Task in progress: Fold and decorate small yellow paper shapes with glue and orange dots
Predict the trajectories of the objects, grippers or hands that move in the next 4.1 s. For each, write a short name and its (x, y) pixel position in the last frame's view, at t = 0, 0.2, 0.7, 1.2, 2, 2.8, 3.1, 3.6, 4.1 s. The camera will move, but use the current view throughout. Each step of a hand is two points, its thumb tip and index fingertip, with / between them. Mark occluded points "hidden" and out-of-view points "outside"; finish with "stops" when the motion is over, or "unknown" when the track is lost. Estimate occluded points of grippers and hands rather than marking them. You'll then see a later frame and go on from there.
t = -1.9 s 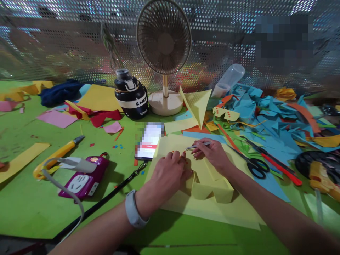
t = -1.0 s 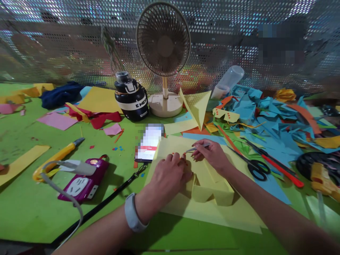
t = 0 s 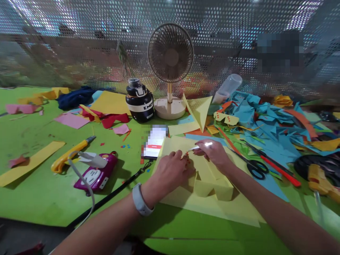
metal tweezers: (200, 147) (200, 146) (200, 147) (199, 147) (200, 146) (212, 141) (219, 154) (222, 175) (228, 170)
folded yellow paper glasses: (212, 185) (212, 185) (212, 185) (212, 185) (212, 185) (213, 187) (213, 187) (214, 196) (213, 188)
left hand: (192, 169)/(185, 164) (192, 169)/(185, 164) (192, 168)/(185, 161) (192, 168)/(185, 162) (192, 168)/(185, 162) (193, 162)/(193, 159) (193, 191)/(201, 171) (199, 203)/(192, 193) (203, 201)/(194, 192)
right hand: (197, 143)/(196, 145) (196, 143)/(196, 145) (196, 143)/(196, 145) (196, 143)/(195, 144) (197, 143)/(196, 144) (211, 137)/(211, 136) (220, 149)/(217, 147) (224, 169)/(221, 166) (230, 165)/(226, 161)

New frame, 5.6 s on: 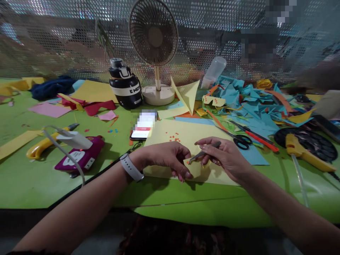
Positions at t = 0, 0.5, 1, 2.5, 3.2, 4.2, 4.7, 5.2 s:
metal tweezers: (203, 152) (204, 153) (205, 150) (216, 134) (201, 146) (206, 150) (199, 146) (196, 151)
folded yellow paper glasses: (199, 166) (198, 167) (199, 165) (208, 160) (202, 161) stops
left hand: (192, 180)/(188, 171) (194, 174)/(188, 170) (189, 166)/(188, 166) (200, 151)/(188, 158) (197, 139)/(197, 139) (197, 152)/(196, 154) (194, 149)/(192, 146) (188, 152)/(185, 156)
right hand: (200, 147)/(196, 145) (201, 146)/(197, 145) (204, 144)/(200, 143) (206, 142)/(203, 137) (202, 160)/(192, 159) (210, 151)/(207, 151) (209, 150)/(202, 147) (208, 152)/(201, 155)

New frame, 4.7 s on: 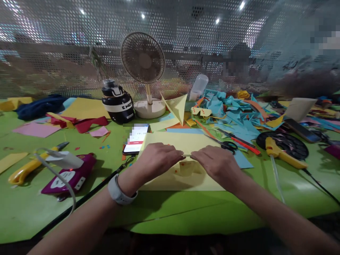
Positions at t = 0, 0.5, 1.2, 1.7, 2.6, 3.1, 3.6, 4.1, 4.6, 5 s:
metal tweezers: (187, 155) (185, 160) (186, 161) (189, 147) (212, 154) stops
folded yellow paper glasses: (189, 166) (189, 166) (189, 166) (189, 166) (194, 166) (194, 156) (192, 157) (189, 153) stops
yellow hot glue gun: (282, 154) (282, 154) (282, 154) (282, 154) (282, 154) (276, 151) (256, 155) (220, 164) (214, 164) (215, 167)
left hand: (183, 158)/(182, 156) (179, 162)/(177, 165) (182, 163)/(182, 167) (181, 152)/(181, 158) (173, 171)/(184, 161) (178, 164)/(178, 165) (174, 155)/(177, 158) (175, 155)/(176, 161) stops
right hand: (198, 158)/(192, 155) (197, 160)/(191, 163) (190, 163)/(190, 164) (207, 150)/(198, 142) (219, 160)/(211, 149) (278, 157)/(278, 154) unknown

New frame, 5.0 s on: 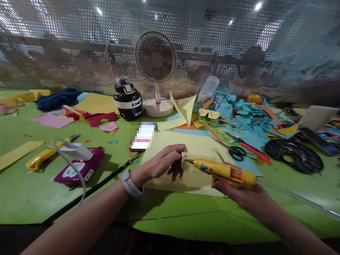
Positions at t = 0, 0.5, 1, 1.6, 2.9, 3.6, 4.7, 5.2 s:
metal tweezers: (219, 156) (219, 156) (219, 156) (219, 156) (222, 155) (212, 168) (196, 169) (194, 168)
folded yellow paper glasses: (197, 154) (197, 154) (197, 155) (196, 153) (182, 143) (182, 150) stops
yellow hot glue gun: (225, 172) (224, 182) (217, 190) (274, 156) (284, 169) stops
orange paper dot: (186, 157) (186, 156) (186, 155) (182, 148) hidden hidden hidden hidden
left hand: (181, 157)/(183, 162) (181, 158)/(184, 162) (181, 157)/(184, 160) (178, 152)/(181, 154) (179, 154)/(174, 135) (180, 169)/(176, 154) (182, 173)/(177, 159) (182, 173)/(178, 160)
right hand: (213, 183)/(210, 178) (210, 188)/(215, 184) (220, 188)/(213, 182) (273, 161)/(272, 157) (224, 158)/(229, 162) (216, 164)/(210, 164) (193, 164)/(192, 165) (192, 165)/(189, 163)

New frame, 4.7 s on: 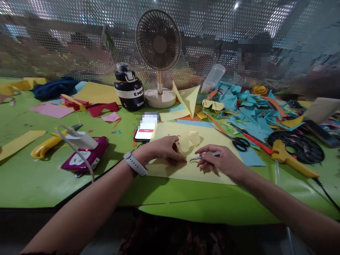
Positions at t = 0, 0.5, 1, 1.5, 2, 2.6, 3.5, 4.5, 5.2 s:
metal tweezers: (203, 157) (202, 157) (201, 157) (200, 157) (200, 157) (204, 156) (201, 156) (194, 161) (196, 162)
right hand: (199, 153)/(197, 154) (197, 155)/(194, 153) (197, 155)/(193, 153) (197, 155)/(193, 152) (197, 156)/(192, 150) (199, 154)/(195, 151) (195, 156)/(192, 153) (193, 162)/(194, 162) (194, 162)/(195, 161)

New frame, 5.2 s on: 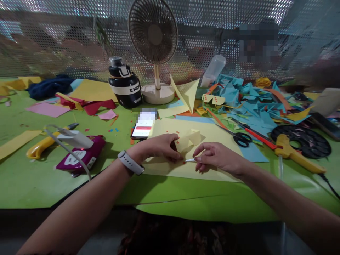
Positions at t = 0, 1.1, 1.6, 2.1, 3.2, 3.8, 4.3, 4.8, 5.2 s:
metal tweezers: (193, 160) (195, 148) (193, 153) (191, 153) (191, 154) (193, 154) (204, 139) (217, 137) (229, 117)
folded yellow paper glasses: (189, 141) (191, 143) (190, 150) (189, 151) (190, 150) (190, 149) (192, 151) (201, 156) (198, 148)
orange paper dot: (184, 162) (188, 149) (185, 154) (185, 155) hidden hidden hidden hidden hidden
left hand: (184, 160)/(183, 148) (187, 158)/(184, 151) (185, 165)/(185, 161) (184, 166)/(185, 163) (186, 156)/(185, 161) (184, 158)/(185, 164) (185, 159)/(183, 164) (194, 165)/(185, 168) (195, 157)/(184, 160)
right hand: (193, 159)/(194, 158) (197, 149)/(197, 151) (194, 153)/(196, 156) (193, 153)/(194, 156) (193, 156)/(192, 157) (192, 155)/(192, 157) (202, 139)/(191, 133) (213, 138)/(199, 126) (233, 117)/(228, 98)

